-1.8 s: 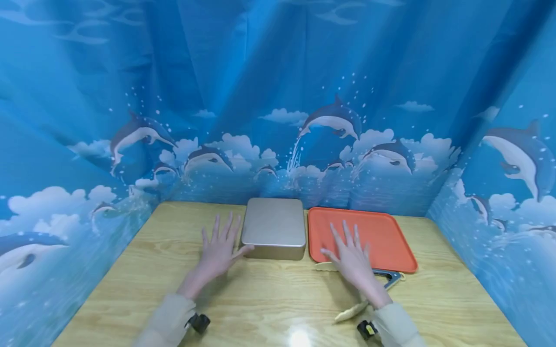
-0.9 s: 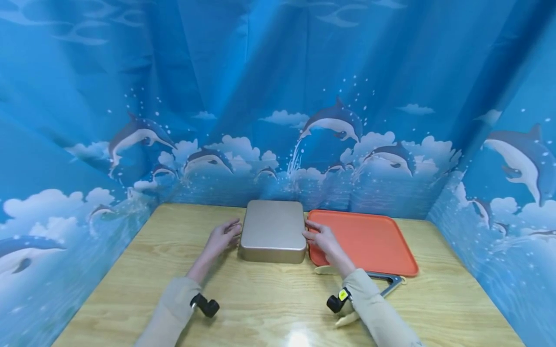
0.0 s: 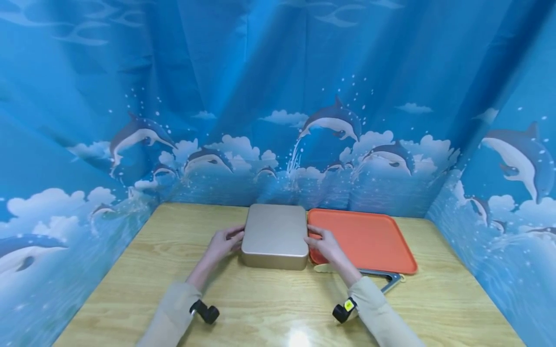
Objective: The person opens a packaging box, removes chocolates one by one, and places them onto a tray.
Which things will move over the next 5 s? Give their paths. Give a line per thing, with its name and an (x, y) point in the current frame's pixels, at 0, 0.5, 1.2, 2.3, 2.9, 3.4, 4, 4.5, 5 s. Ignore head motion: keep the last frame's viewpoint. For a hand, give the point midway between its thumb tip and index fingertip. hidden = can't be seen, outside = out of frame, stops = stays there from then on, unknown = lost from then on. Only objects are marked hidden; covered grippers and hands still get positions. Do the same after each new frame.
square metal tin lid: (275, 230) (277, 238) (277, 252) (277, 254) (277, 252) (278, 250) (279, 244) (280, 234) (281, 222)
square metal chocolate box: (275, 259) (276, 271) (276, 289) stops
left hand: (243, 230) (243, 239) (241, 252) (243, 247) (242, 243) (241, 236) (243, 235) (242, 229) (243, 220)
right hand: (306, 232) (308, 241) (310, 256) (313, 253) (311, 248) (313, 239) (314, 240) (317, 232) (315, 227)

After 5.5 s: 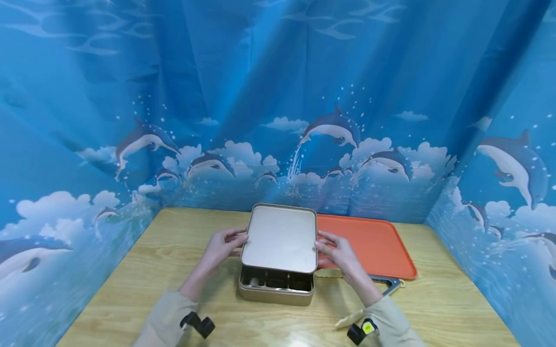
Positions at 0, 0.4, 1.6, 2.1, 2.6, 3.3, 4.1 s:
square metal tin lid: (281, 238) (270, 235) (190, 255) (188, 265) (197, 267) stops
left hand: (244, 233) (234, 231) (153, 254) (154, 262) (163, 264) (191, 224) (249, 235)
right hand: (316, 238) (305, 236) (215, 266) (211, 276) (214, 273) (248, 222) (343, 240)

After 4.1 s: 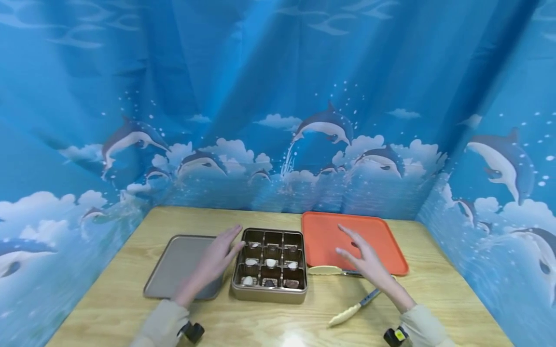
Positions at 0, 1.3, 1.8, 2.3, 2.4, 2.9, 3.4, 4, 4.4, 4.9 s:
metal tongs with cream tips: (359, 287) (361, 290) (359, 288) (365, 254) (363, 252) (344, 239) (317, 221) (280, 208) (264, 208) (265, 210)
right hand: (336, 237) (343, 299) (340, 295) (338, 252) (335, 246) (318, 235) (292, 222) (266, 222) (255, 222) (256, 226)

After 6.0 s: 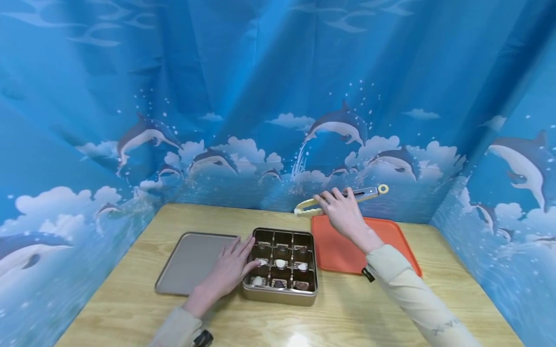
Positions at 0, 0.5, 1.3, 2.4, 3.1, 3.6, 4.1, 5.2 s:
metal tongs with cream tips: (341, 200) (358, 206) (360, 208) (321, 205) (299, 212) (300, 215) (303, 214) (306, 212)
white chocolate: (298, 211) (320, 216) (325, 225) stops
right hand: (316, 204) (336, 210) (336, 211) (299, 217) (286, 226) (288, 230) (289, 226) (289, 224)

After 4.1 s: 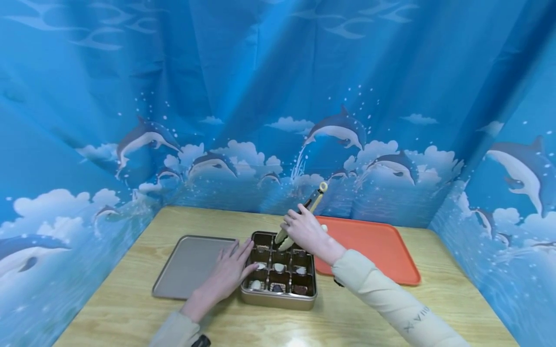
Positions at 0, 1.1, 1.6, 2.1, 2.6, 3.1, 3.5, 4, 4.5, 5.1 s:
metal tongs with cream tips: (302, 217) (305, 216) (298, 219) (306, 223) (321, 228) (363, 216) (385, 214) (377, 220) (381, 214) (355, 209)
dark oval chocolate: hidden hidden hidden (279, 243) (280, 241) (318, 214) (343, 214) (340, 228) stops
right hand: (288, 229) (288, 227) (288, 236) (290, 230) (297, 233) (340, 213) (359, 212) (355, 223) (354, 214) (330, 216)

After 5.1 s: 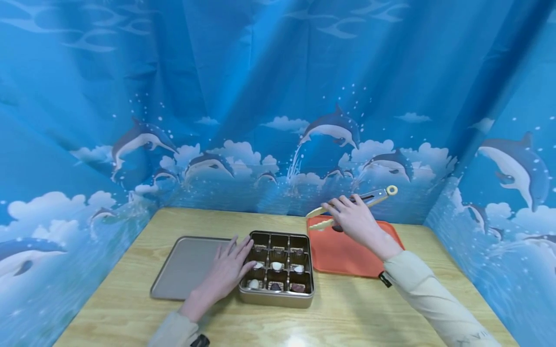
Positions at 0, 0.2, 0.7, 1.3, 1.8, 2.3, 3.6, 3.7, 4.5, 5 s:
metal tongs with cream tips: (351, 207) (338, 208) (317, 211) (306, 215) (310, 217) (305, 220) (363, 215) (374, 213) (391, 216) (393, 217)
brown chocolate: (297, 251) (297, 251) (297, 251) hidden hidden hidden (319, 221) (328, 217) (355, 225) (354, 229)
right hand: (326, 215) (315, 221) (302, 227) (299, 233) (300, 230) (299, 236) (337, 218) (346, 215) (370, 217) (370, 217)

